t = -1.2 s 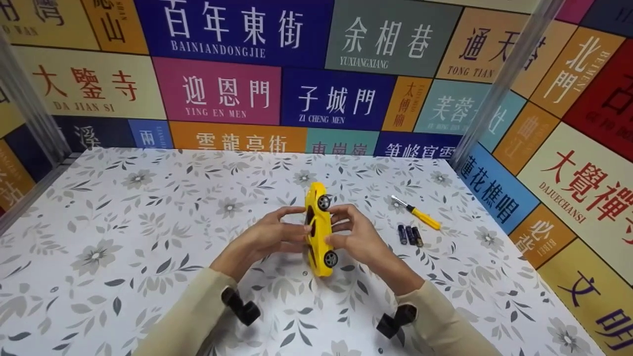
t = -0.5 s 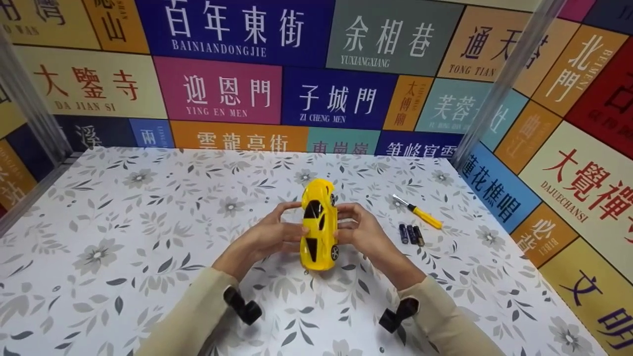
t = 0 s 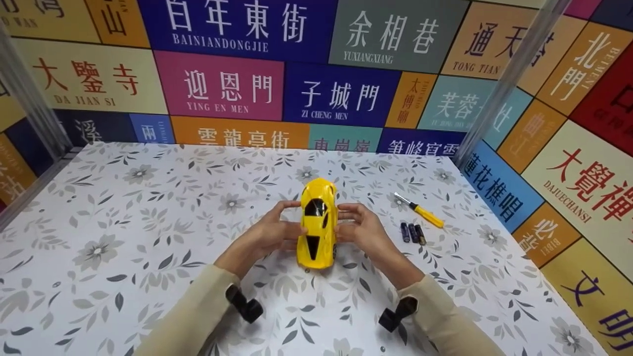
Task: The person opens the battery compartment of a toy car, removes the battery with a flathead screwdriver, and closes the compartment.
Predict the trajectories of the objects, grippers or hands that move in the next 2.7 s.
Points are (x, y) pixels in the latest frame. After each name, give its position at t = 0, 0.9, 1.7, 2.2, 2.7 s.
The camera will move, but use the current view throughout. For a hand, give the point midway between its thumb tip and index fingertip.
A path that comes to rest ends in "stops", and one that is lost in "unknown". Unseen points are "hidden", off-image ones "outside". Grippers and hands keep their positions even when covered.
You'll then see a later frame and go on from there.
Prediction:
right hand: (342, 213) (333, 215) (331, 221) (329, 225) (328, 227)

